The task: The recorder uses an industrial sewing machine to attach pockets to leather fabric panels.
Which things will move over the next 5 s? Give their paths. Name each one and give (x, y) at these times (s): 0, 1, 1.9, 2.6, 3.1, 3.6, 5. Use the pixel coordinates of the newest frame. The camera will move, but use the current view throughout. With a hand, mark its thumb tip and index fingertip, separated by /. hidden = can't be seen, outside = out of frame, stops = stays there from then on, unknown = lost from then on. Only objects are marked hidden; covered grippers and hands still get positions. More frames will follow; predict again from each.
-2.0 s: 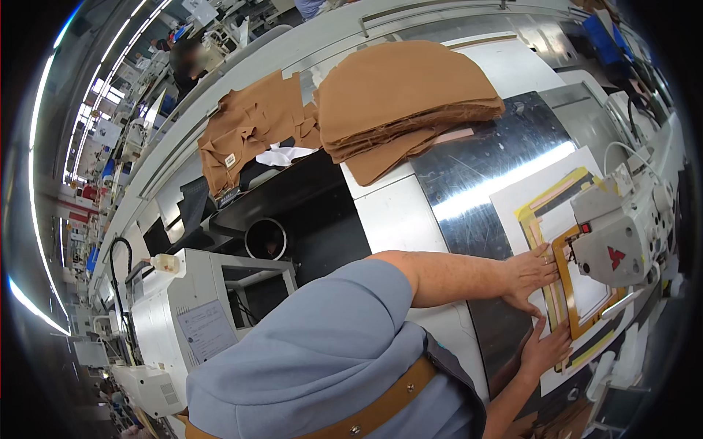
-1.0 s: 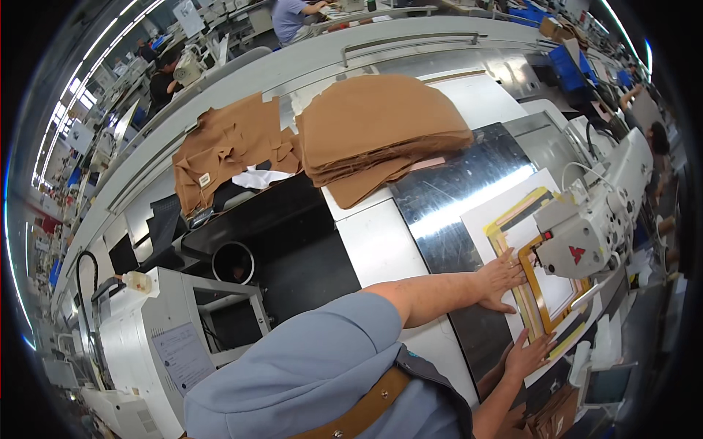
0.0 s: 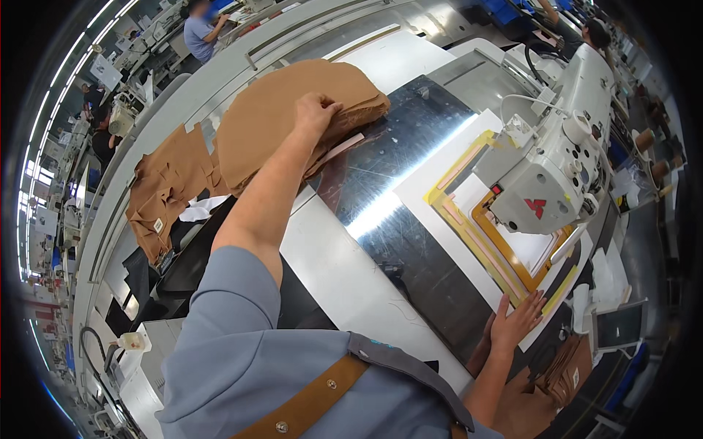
large brown fabric panel: (291, 114) (430, 283) (440, 320) (443, 306) (448, 300) (461, 262) (517, 238)
left hand: (340, 105)/(334, 102) (418, 346)/(427, 337) (430, 267)/(432, 231) (449, 233)/(447, 219) (447, 211)/(441, 209) (452, 154)/(452, 146) (444, 185)/(442, 178)
right hand: (507, 296)/(537, 291) (496, 314)/(478, 299) (505, 331)/(527, 324) (517, 308)/(527, 303) (527, 294)/(534, 291) (547, 261)/(555, 257) (534, 295)/(556, 285)

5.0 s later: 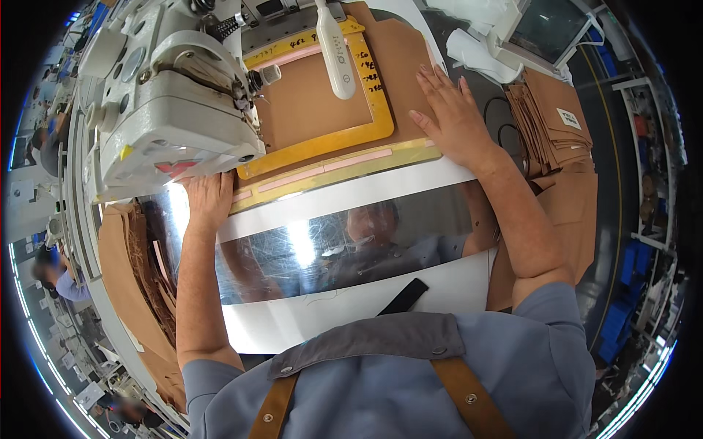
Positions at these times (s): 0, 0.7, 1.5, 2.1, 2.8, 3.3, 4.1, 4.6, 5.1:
left hand: (226, 169)/(224, 161) (244, 202)/(219, 176) (259, 219)/(223, 188) (261, 215)/(220, 187) (256, 216)/(220, 187) (253, 215)/(225, 185) (267, 190)/(237, 163) (260, 199)/(235, 173) (269, 180)/(236, 151)
right hand: (412, 114)/(420, 74) (423, 31)/(428, 5) (438, 131)/(439, 91) (433, 143)/(429, 99) (427, 174)/(427, 123) (430, 169)/(436, 126) unknown

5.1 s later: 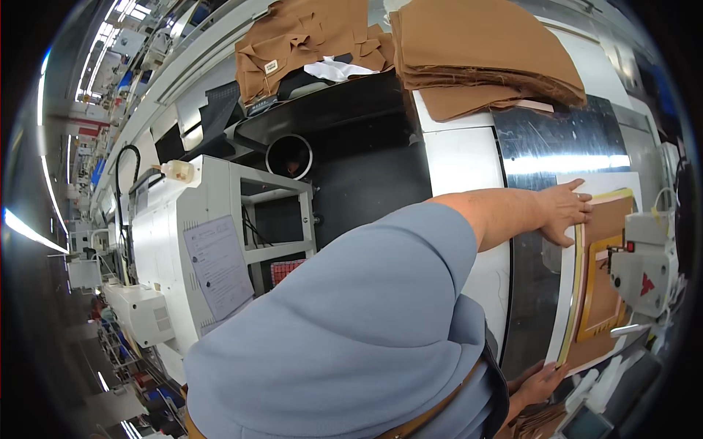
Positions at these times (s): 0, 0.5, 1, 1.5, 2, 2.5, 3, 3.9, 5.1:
brown pocket piece with white label: (544, 432) (544, 432) (544, 432) (544, 432) (544, 432) (544, 432) (544, 432) (559, 366) (588, 310)
left hand: (569, 241)/(590, 216) (561, 234)/(585, 212) (559, 219)/(582, 201) (555, 210)/(579, 195) (555, 214)/(579, 203) (550, 208)/(573, 194) (531, 237)/(555, 214) (552, 305)/(547, 305) (573, 277)/(577, 269)
right hand: (557, 364)/(568, 364) (550, 363)/(563, 362) (549, 359)/(565, 360) (548, 355)/(565, 359) (548, 356)/(563, 360) (551, 355)/(565, 357) (538, 421)/(540, 425) (536, 352)/(540, 355) (608, 274)/(611, 273)

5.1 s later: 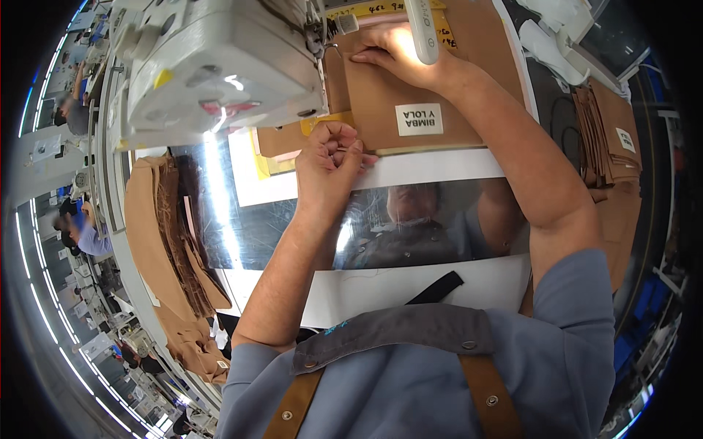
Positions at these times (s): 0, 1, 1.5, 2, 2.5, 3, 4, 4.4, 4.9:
brown pocket piece with white label: (412, 101) (386, 64) (384, 64) (387, 66) (388, 68) (382, 69) (385, 70) (383, 72) (375, 82)
left hand: (359, 143)/(350, 133) (345, 144)/(334, 113) (344, 142)/(332, 113) (333, 145)/(326, 115) (261, 114)/(259, 101) (298, 51)/(296, 38) (299, 49)/(295, 45) (294, 57)/(291, 52) (321, 164)/(317, 140)
right hand: (357, 61)/(357, 50) (331, 34)/(339, 32) (342, 40)/(337, 33) (325, 37)/(325, 28) (312, 34)/(308, 27) (325, 39)/(322, 37) (331, 36)/(329, 33) (349, 60)/(360, 56) (332, 70)/(332, 47)

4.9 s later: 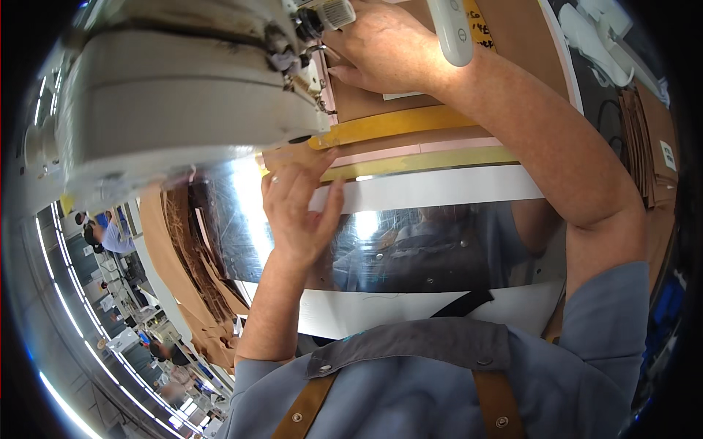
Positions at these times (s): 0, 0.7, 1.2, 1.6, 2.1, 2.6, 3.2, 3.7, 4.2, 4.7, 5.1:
left hand: (334, 178)/(328, 151) (378, 152)/(350, 112) (394, 166)/(345, 117) (399, 163)/(346, 118) (399, 158)/(352, 110) (404, 155)/(358, 108) (387, 154)/(354, 116) (368, 189)/(355, 147) (369, 216)/(359, 171) (375, 240)/(362, 195) (377, 254)/(366, 211)
right hand: (340, 65)/(338, 37) (341, 84)/(338, 34) (345, 86)/(343, 38) (355, 85)/(344, 31) (353, 86)/(346, 32) (349, 82)/(348, 32) (357, 74)/(350, 34) (365, 89)/(348, 57) (369, 116)/(351, 80) (374, 143)/(356, 103) (379, 162)/(355, 122)

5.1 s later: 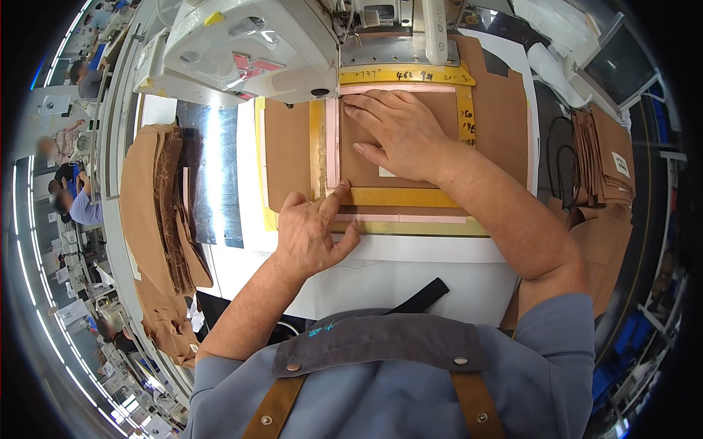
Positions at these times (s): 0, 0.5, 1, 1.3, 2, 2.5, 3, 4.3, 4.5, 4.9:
left hand: (348, 225)/(345, 183) (349, 151)/(345, 118) (346, 151)/(343, 115) (344, 150)/(339, 117) (342, 149)/(340, 116) (360, 146)/(349, 111) (413, 142)/(405, 103) stops
right hand: (361, 145)/(349, 109) (358, 147)/(348, 109) (364, 148)/(357, 109) (440, 106)/(447, 91) (452, 94)/(461, 96) (453, 92)/(462, 93) (442, 95)/(447, 94) (453, 97)/(456, 95) (453, 100)/(456, 98) (448, 116)/(448, 110)

